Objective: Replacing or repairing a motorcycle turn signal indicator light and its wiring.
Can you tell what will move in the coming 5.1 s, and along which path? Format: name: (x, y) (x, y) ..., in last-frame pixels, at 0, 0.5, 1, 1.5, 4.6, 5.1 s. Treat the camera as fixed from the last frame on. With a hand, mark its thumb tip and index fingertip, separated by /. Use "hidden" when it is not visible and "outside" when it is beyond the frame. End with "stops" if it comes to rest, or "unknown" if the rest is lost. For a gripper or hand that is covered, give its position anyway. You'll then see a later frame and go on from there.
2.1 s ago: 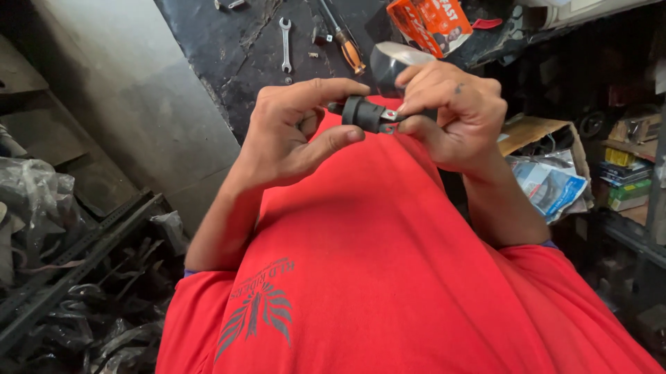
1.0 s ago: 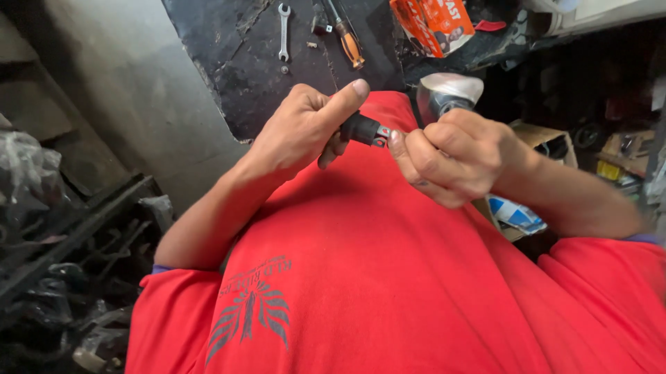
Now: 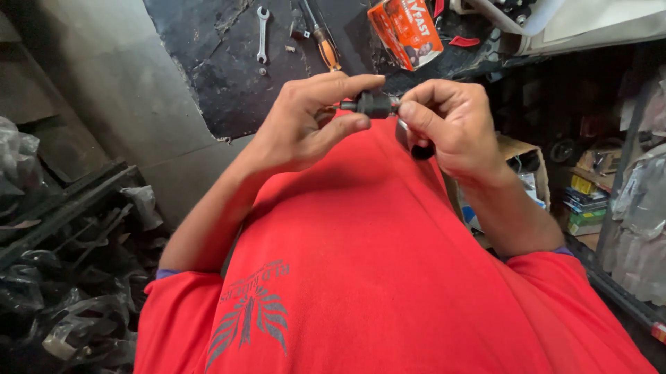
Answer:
black bulb socket with wires: (374, 104) (379, 76) (378, 42) (368, 39) hidden hidden
black turn signal housing with clear lens: (415, 140) (396, 112) (372, 95) hidden hidden (368, 126)
left hand: (364, 120)/(371, 81) (370, 95)/(358, 60) (352, 44)/(349, 35) (360, 20)/(347, 25) outside unknown
right hand: (405, 106)/(403, 110) (391, 99)/(380, 55) (405, 45)/(379, 35) (377, 65)/(351, 48) outside outside

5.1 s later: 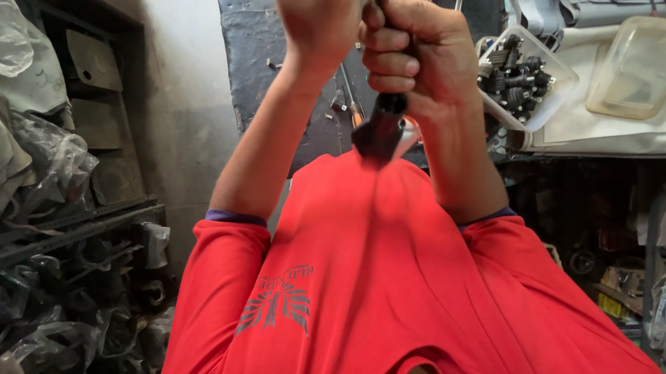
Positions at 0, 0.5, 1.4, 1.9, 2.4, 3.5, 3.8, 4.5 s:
black bulb socket with wires: hidden (370, 6) (395, 13) (354, 86) (337, 117) (322, 143) (326, 140) (314, 135)
black turn signal housing with clear lens: (383, 133) (378, 98) (370, 90) (346, 103) hidden hidden hidden hidden
right hand: outside/(389, 30) (384, 24)/(383, 26) (369, 19)/outside (356, 61)/(353, 52) (353, 104)/(351, 111) (334, 135)/(339, 149) (340, 130)/(344, 144) (307, 113)/(308, 102)

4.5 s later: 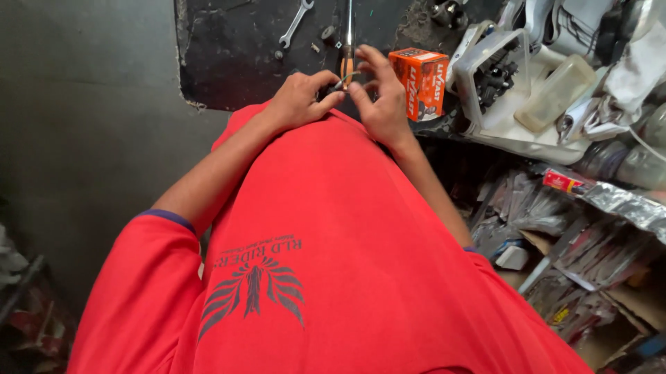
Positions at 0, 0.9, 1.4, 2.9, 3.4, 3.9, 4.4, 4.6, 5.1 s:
black bulb socket with wires: (331, 89) (335, 97) (346, 96) (354, 99) (360, 77) (314, 136) outside outside outside
black turn signal housing with clear lens: hidden hidden hidden hidden hidden (372, 169) (94, 193) outside outside
left hand: (340, 96)/(336, 85) (339, 106)/(340, 93) (355, 104)/(352, 93) (361, 100)/(356, 89) (354, 50)/(354, 61) (292, 108)/(309, 130) outside outside unknown
right hand: (355, 77)/(358, 60) (345, 87)/(350, 108) (362, 86)/(360, 100) (375, 75)/(373, 93) (367, 117)/(369, 98) (340, 153)/(345, 146) outside/(0, 149) outside outside

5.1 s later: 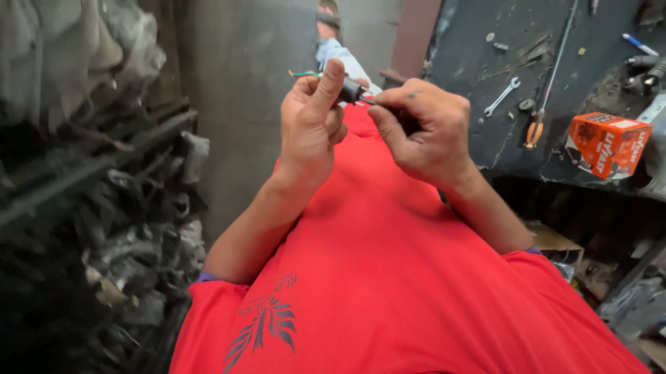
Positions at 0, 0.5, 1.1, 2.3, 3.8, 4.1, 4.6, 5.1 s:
black bulb socket with wires: (351, 91) outside hidden hidden outside outside hidden hidden
black turn signal housing with clear lens: (410, 125) outside outside hidden outside outside hidden hidden
left hand: (328, 64)/(334, 86) outside unknown
right hand: (373, 104)/(379, 99) outside unknown

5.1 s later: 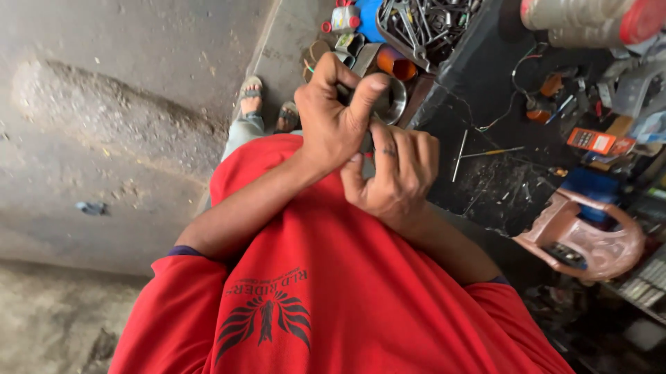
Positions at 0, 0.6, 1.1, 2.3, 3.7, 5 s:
black bulb socket with wires: hidden (364, 112) hidden (354, 113) (368, 100) (493, 203)
black turn signal housing with clear lens: (365, 132) (368, 151) hidden (342, 173) (340, 202) (488, 218)
left hand: (381, 75)/(352, 92) (335, 53)/(362, 85) (343, 60)/(337, 84) (334, 61)/(322, 45) (350, 103)/(369, 81) (497, 194)/(501, 199)
right hand: (354, 148)/(376, 118) (356, 180)/(378, 131) (312, 180)/(360, 121) (361, 130)/(366, 128) (389, 118)/(380, 127) (477, 197)/(491, 184)

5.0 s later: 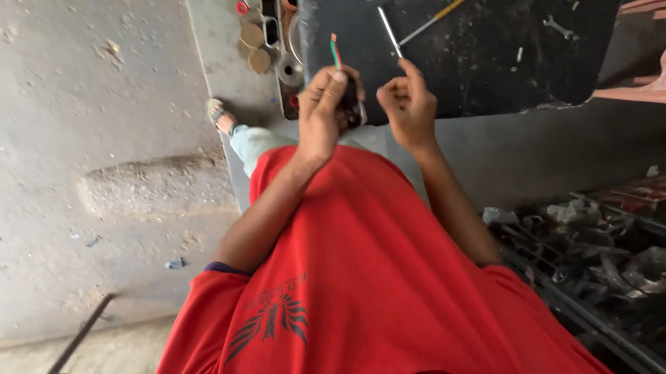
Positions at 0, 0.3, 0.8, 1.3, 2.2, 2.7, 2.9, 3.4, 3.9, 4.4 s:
black bulb socket with wires: (347, 91) (347, 86) (265, 37) outside outside outside outside outside outside outside
black turn signal housing with clear lens: (354, 114) (363, 106) (286, 48) (190, 10) outside outside outside outside outside outside
left hand: (339, 75)/(357, 78) (334, 72)/(352, 74) (249, 21)/(268, 25) outside outside outside outside outside outside outside
right hand: (379, 91)/(399, 62) (412, 107)/(444, 93) (346, 101)/(373, 98) (282, 34)/(305, 13) outside outside outside outside outside outside

